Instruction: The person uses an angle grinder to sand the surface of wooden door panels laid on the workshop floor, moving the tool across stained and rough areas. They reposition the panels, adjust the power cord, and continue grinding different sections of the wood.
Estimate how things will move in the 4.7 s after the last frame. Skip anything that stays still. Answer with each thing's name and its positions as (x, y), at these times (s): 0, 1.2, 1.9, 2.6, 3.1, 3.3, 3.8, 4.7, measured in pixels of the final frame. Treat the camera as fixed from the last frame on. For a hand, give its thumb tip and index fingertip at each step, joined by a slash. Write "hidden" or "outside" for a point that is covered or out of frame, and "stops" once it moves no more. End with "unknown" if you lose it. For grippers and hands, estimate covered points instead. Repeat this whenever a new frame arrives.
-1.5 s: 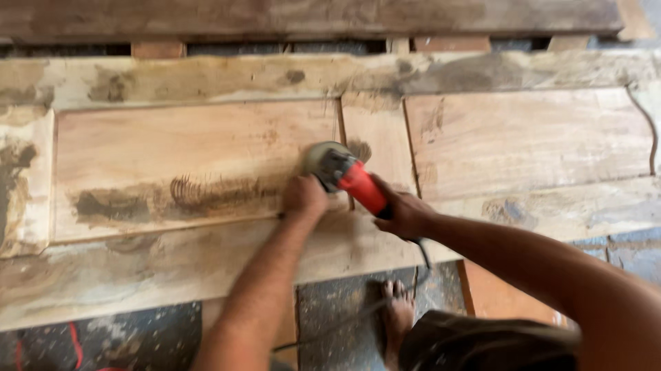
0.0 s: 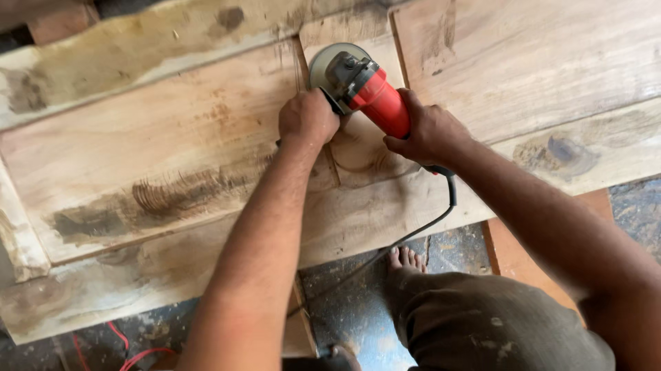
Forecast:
red corded angle grinder: (372, 95) (372, 114) (348, 82) (379, 182) (376, 135) (396, 166) (364, 72) (405, 91)
left hand: (330, 119)/(324, 120) (331, 134)/(324, 135) (315, 115)/(311, 113) (336, 195)/(332, 195) (338, 158)/(335, 166) (361, 173)/(353, 177) (348, 115)/(349, 124) (362, 106)/(355, 107)
right hand: (391, 143)/(403, 98) (386, 157)/(402, 110) (368, 123)/(375, 72) (397, 217)/(396, 169) (402, 177)/(395, 133) (427, 210)/(420, 153) (376, 116)/(377, 67) (413, 140)/(430, 93)

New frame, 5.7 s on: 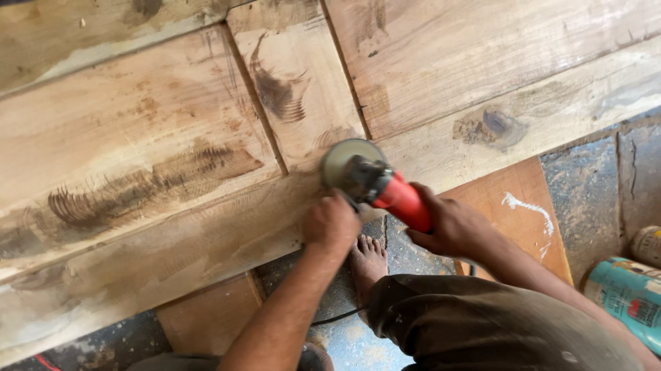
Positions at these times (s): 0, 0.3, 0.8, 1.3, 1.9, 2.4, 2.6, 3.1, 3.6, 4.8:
red corded angle grinder: (393, 193) (425, 194) (426, 181) (427, 193) (192, 160) (209, 78) (174, 103) (118, 137) (130, 130) (90, 176)
left hand: (352, 212)/(340, 206) (369, 198)/(363, 196) (378, 185)/(377, 187) (368, 183)/(365, 184) (192, 198)/(191, 204) (186, 132)/(190, 135) (173, 156)/(170, 158) (143, 179)/(138, 186) (116, 177)/(114, 175) (97, 218)/(105, 218)
right hand: (411, 235)/(415, 189) (428, 236)/(442, 185) (434, 227)/(451, 182) (429, 229)/(443, 184) (219, 180)/(198, 144) (245, 106)/(223, 57) (210, 126)/(177, 84) (156, 145)/(113, 112) (168, 151)/(152, 112) (130, 182)/(102, 144)

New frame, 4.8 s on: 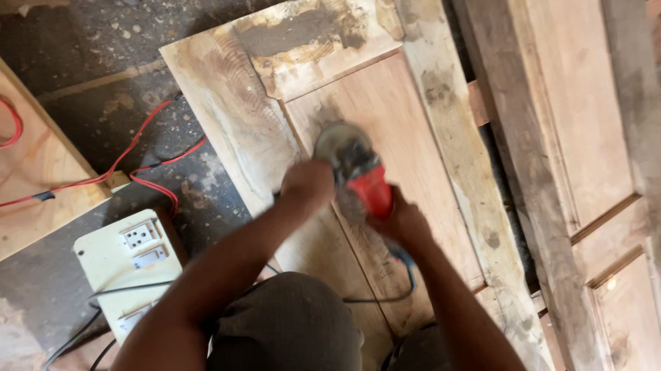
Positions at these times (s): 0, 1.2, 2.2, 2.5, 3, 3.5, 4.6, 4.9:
red corded angle grinder: (368, 183) (402, 214) (357, 116) (347, 147) (408, 222) (378, 143) (371, 196) (349, 108)
left hand: (332, 185)/(326, 183) (357, 200)/(354, 200) (313, 111)/(313, 111) (311, 135)/(307, 131) (365, 217)/(362, 209) (333, 148)/(329, 144) (323, 194)/(317, 184) (299, 132)/(288, 121)
right hand: (370, 220)/(389, 189) (393, 248)/(418, 218) (347, 152)/(371, 123) (346, 180)/(370, 148) (399, 251)/(417, 223) (378, 176)/(398, 136) (363, 224)/(389, 195) (350, 151)/(367, 116)

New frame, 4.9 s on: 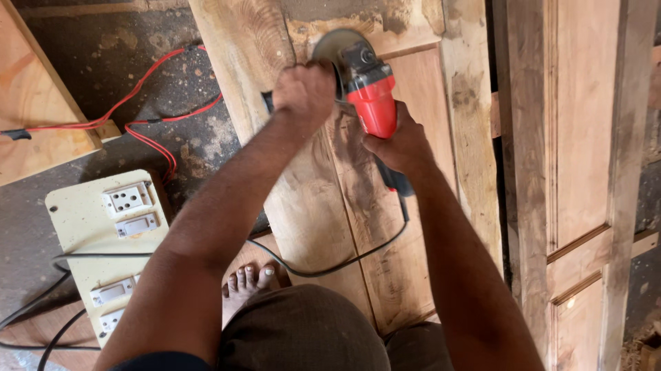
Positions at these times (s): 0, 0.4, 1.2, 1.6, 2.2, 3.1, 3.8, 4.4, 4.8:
red corded angle grinder: (373, 98) (408, 252) (270, 85) (423, 60) (251, 35) (264, 23) (405, 39) (287, 49) (380, 18)
left hand: (315, 113)/(306, 99) (370, 215)/(369, 210) (235, 70)/(223, 65) (379, 30)/(374, 21) (218, 20)/(201, 12) (228, 6)/(207, 0) (362, 17)/(356, 10) (235, 27)/(229, 25) outside
right hand: (367, 142)/(390, 109) (388, 267)/(411, 250) (291, 150)/(306, 85) (395, 106)/(445, 62) (261, 107)/(282, 59) (278, 93)/(298, 21) (386, 91)/(424, 44) (288, 109)/(316, 46) (375, 72)/(408, 18)

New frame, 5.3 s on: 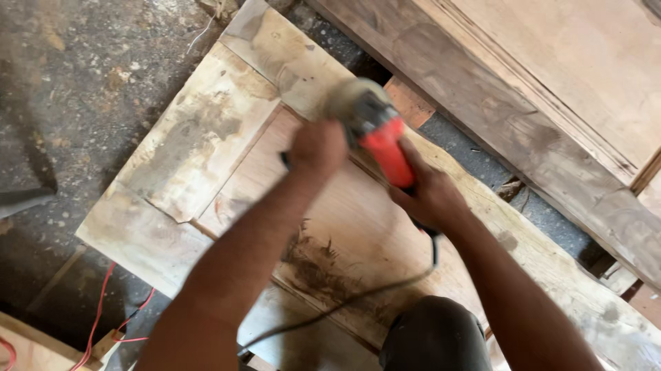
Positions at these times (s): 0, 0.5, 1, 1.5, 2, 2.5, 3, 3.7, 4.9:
red corded angle grinder: (383, 141) (365, 113) (173, 207) (281, 106) (169, 212) (270, 83) (136, 204) (208, 111) (216, 138)
left hand: (335, 135)/(332, 139) (316, 105)/(316, 106) (147, 197)/(138, 191) (229, 115)/(228, 101) (150, 197)/(138, 182) (222, 98)/(212, 81) (102, 210)/(93, 206) (161, 137)/(149, 128) (182, 158)/(171, 147)
right hand: (391, 191)/(405, 139) (364, 160)/(383, 105) (209, 255)/(186, 206) (283, 168)/(296, 108) (194, 260)/(177, 207) (276, 146)/(279, 79) (170, 256)/(151, 192) (237, 167)/(223, 98) (234, 201)/(240, 146)

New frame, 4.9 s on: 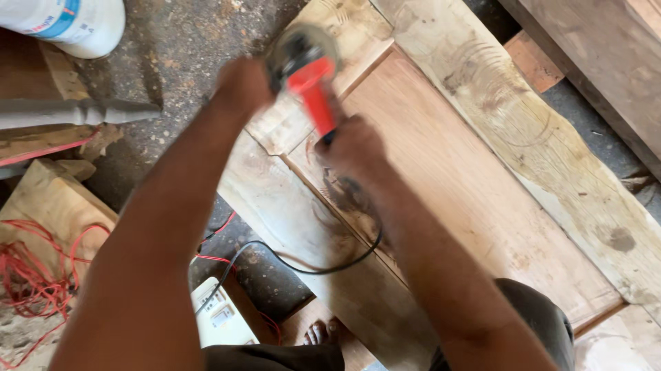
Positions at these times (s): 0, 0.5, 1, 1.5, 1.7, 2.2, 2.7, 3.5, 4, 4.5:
red corded angle grinder: (312, 80) (227, 129) (459, 84) (488, 109) (445, 81) (598, 271) (556, 246) (623, 298) outside (655, 211)
left hand: (274, 97)/(265, 85) (220, 137)/(201, 138) (411, 66)/(407, 62) (444, 86)/(438, 84) (418, 79)/(404, 71) (552, 223)/(539, 223) (531, 211)/(516, 207) (510, 219)/(538, 186) (326, 100)/(283, 64) (295, 119)/(264, 90)
right hand: (319, 147)/(335, 91) (266, 177)/(244, 119) (443, 148)/(495, 85) (458, 167)/(510, 131) (439, 146)/(483, 94) (567, 311)/(628, 287) (525, 277)/(549, 262) (585, 297)/(595, 297) (615, 216)/(651, 203) (595, 201)/(622, 184)

